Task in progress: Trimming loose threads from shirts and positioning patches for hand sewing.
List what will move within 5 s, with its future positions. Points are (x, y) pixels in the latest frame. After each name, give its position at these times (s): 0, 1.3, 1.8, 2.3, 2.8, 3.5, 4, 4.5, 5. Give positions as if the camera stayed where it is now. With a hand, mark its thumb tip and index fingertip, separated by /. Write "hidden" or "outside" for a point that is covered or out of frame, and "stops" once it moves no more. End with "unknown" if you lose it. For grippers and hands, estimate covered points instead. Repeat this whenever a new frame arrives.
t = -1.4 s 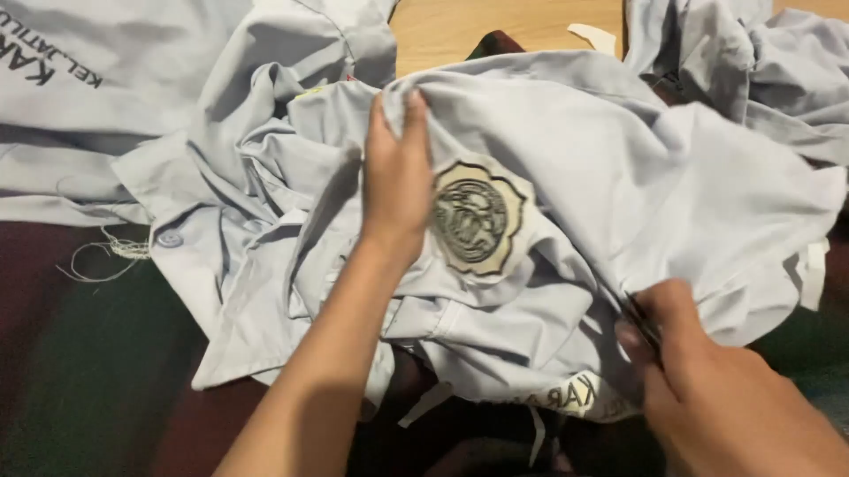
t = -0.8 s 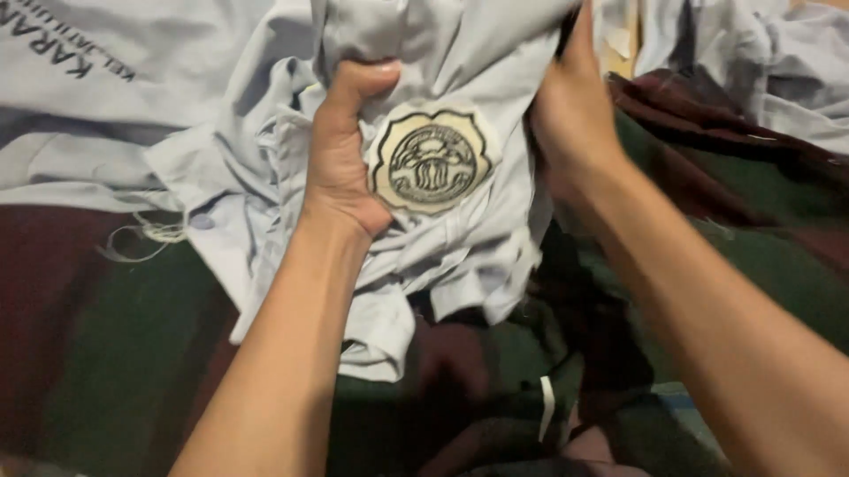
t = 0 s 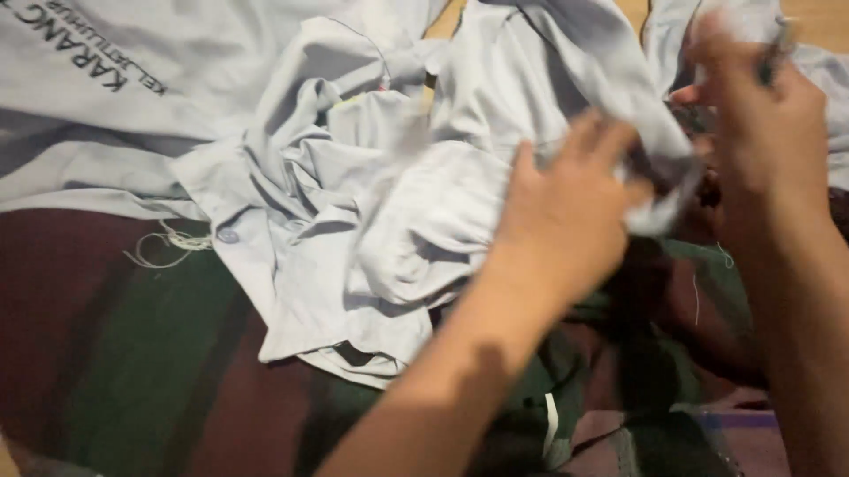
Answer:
light grey shirt with embroidered patches: (484, 186) (528, 202) (531, 200) (535, 194) (533, 202) (530, 202) (532, 201) (534, 201) (529, 191)
black thread snips: (772, 60) hidden (681, 220) (817, 221) (713, 277) (731, 297) (831, 265) outside (843, 217)
left hand: (609, 215)/(631, 200) (658, 378)/(631, 374) (569, 259)/(585, 183) (548, 225)/(535, 248) (538, 243)/(533, 275) (542, 245)/(535, 274) stops

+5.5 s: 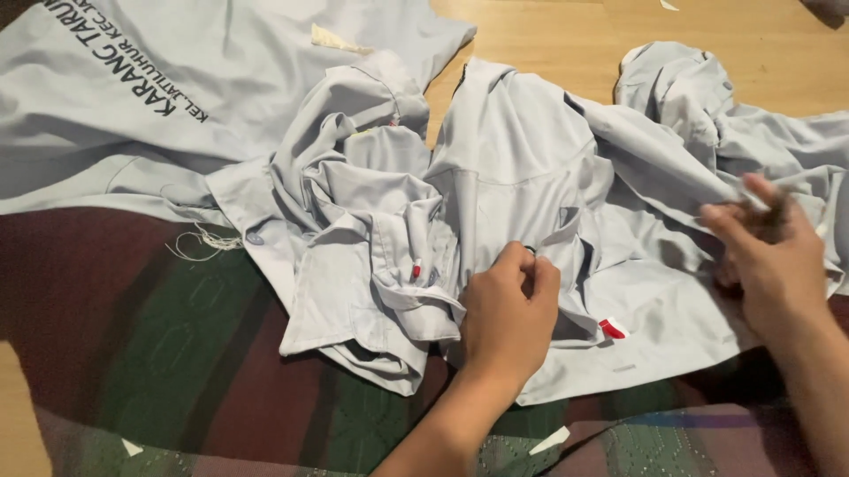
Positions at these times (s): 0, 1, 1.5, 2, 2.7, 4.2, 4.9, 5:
light grey shirt with embroidered patches: (527, 228) (529, 227) (527, 224) (526, 223) (506, 242) (539, 237) (533, 235) (530, 238)
black thread snips: (769, 219) (658, 227) (601, 232) (586, 236) (509, 176) hidden (789, 176) (769, 138)
left hand: (544, 267)/(538, 282) (582, 315)/(593, 243) (490, 229)/(477, 209) (404, 128)/(410, 167) (459, 180)/(461, 182) (501, 304)/(519, 290) (495, 302)/(513, 272) (521, 316)/(522, 271)
right hand: (719, 214)/(747, 180) (666, 213)/(707, 151) (570, 228)/(567, 206) (531, 221)/(570, 181) (484, 191)/(495, 184) (708, 195)/(699, 206) (712, 165)/(745, 150) (683, 141)/(692, 128)

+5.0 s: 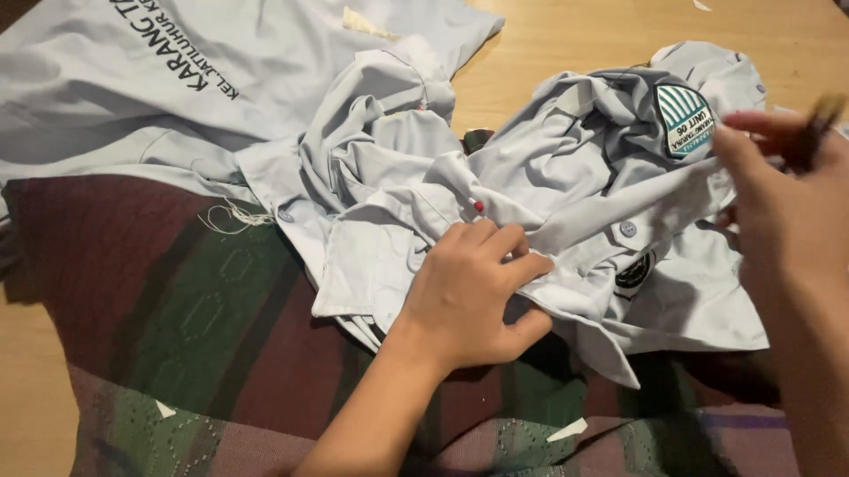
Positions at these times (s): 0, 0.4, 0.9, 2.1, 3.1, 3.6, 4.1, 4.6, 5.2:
light grey shirt with embroidered patches: (557, 232) (558, 236) (553, 239) (550, 244) (553, 249) (553, 248) (554, 257) (559, 260) (564, 260)
black thread snips: (812, 139) (566, 200) (633, 212) (735, 205) (685, 250) (669, 222) (653, 195) (703, 275) (698, 281)
left hand: (544, 309)/(547, 264) (526, 312)/(539, 283) (499, 253)/(508, 254) (585, 377)/(559, 350) (579, 339)/(556, 343) (557, 317)/(517, 326) (580, 243)/(557, 263) (631, 268)/(619, 213) (629, 241)/(624, 235)
right hand: (719, 139)/(729, 126) (527, 207)/(528, 213) (590, 197)/(593, 176) (684, 199)/(700, 168) (636, 265)/(638, 253) (811, 193)/(821, 205) (614, 188)/(620, 206) (661, 269)/(663, 312) (656, 284)/(653, 304)

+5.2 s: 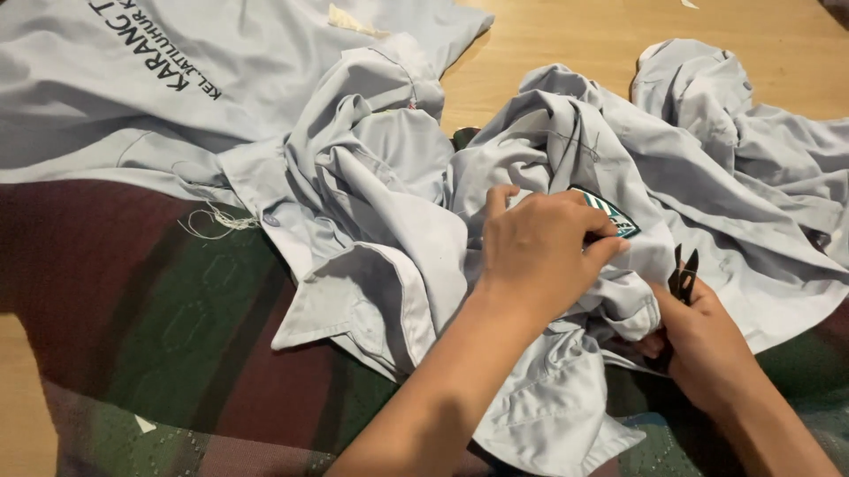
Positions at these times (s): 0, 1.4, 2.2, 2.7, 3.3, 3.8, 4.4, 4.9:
black thread snips: (682, 282) (669, 252) (628, 241) (628, 246) (671, 248) (704, 250) (678, 263) (678, 263)
left hand: (614, 244)/(609, 238) (587, 244)/(586, 233) (582, 242)/(577, 237) (582, 243)/(580, 240) (580, 244)/(578, 239) (604, 279)/(620, 262) (626, 231)/(614, 223) (528, 153)/(523, 187)
right hand: (641, 286)/(638, 305) (655, 278)/(652, 230) (658, 283)/(625, 234) (656, 284)/(641, 239) (671, 265)/(670, 233) (680, 239)/(678, 257) (652, 262)/(651, 289) (652, 259)/(648, 289)

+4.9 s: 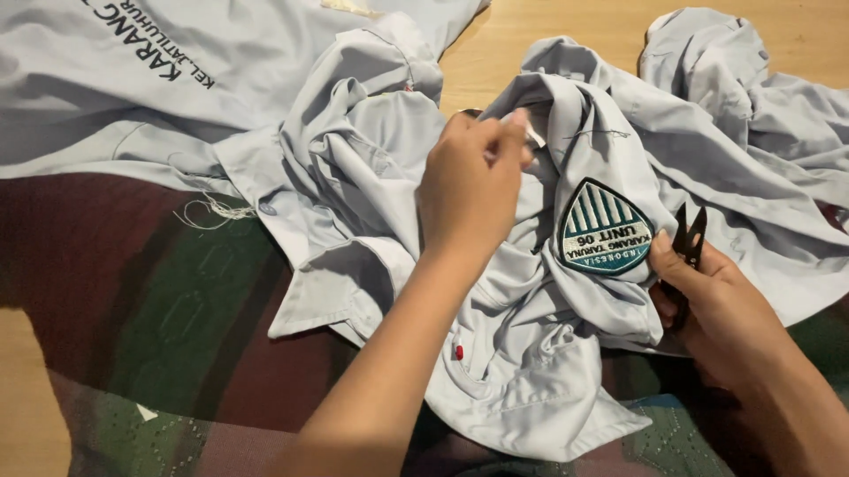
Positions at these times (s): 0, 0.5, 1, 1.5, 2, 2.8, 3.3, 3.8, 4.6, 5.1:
black thread snips: (687, 244) (750, 234) (831, 245) (652, 342) (719, 304) (595, 176) (661, 201) (652, 174) (593, 193) (570, 188)
left hand: (525, 131)/(521, 168) (633, 155)/(587, 155) (449, 123)/(454, 134) (561, 168)/(497, 140) (665, 204)/(705, 176) (634, 315)/(625, 298) (534, 169)/(471, 115) (533, 193)/(518, 153) (552, 209)/(534, 187) (541, 198)/(527, 182)
right hand: (659, 241)/(655, 271) (715, 224)/(690, 226) (759, 231)/(751, 231) (611, 393)/(622, 393) (663, 339)/(687, 369) (538, 193)/(571, 145) (595, 195)/(623, 172) (596, 185)/(625, 153) (569, 184)/(576, 218) (567, 196)/(570, 173)

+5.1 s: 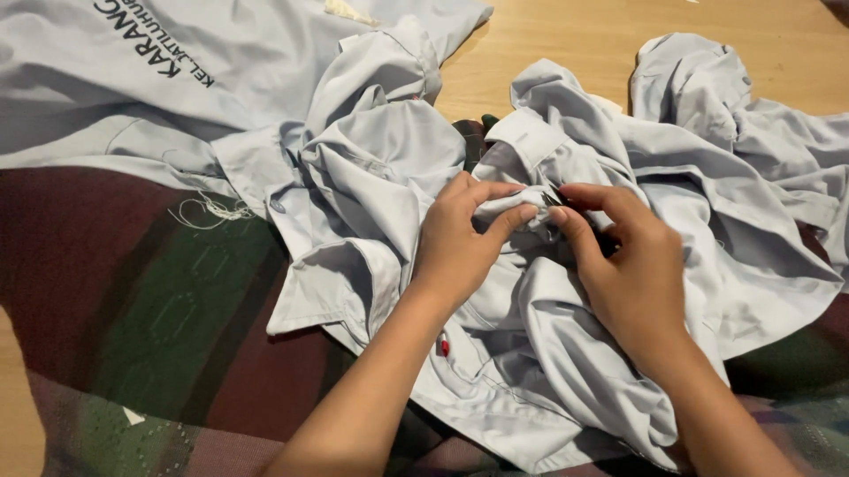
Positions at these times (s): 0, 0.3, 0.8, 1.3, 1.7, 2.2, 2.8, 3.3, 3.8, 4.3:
black thread snips: (564, 203) (569, 207) (553, 205) (559, 207) (565, 208) (583, 232) (566, 221) (563, 220) (583, 235) hidden
left hand: (535, 211)/(521, 194) (534, 217)/(520, 202) (534, 222)/(520, 208) (534, 226)/(527, 208) (537, 225)/(528, 207) (534, 224)/(522, 210) (534, 227)/(524, 212) stops
right hand: (561, 210)/(564, 188) (557, 216)/(558, 191) (569, 221)/(556, 198) (578, 215)/(578, 194) (567, 225)/(570, 208) (565, 225)/(567, 209) (568, 229)/(564, 215) (566, 229)/(564, 213) (566, 231)/(567, 210) (574, 226)/(571, 212)

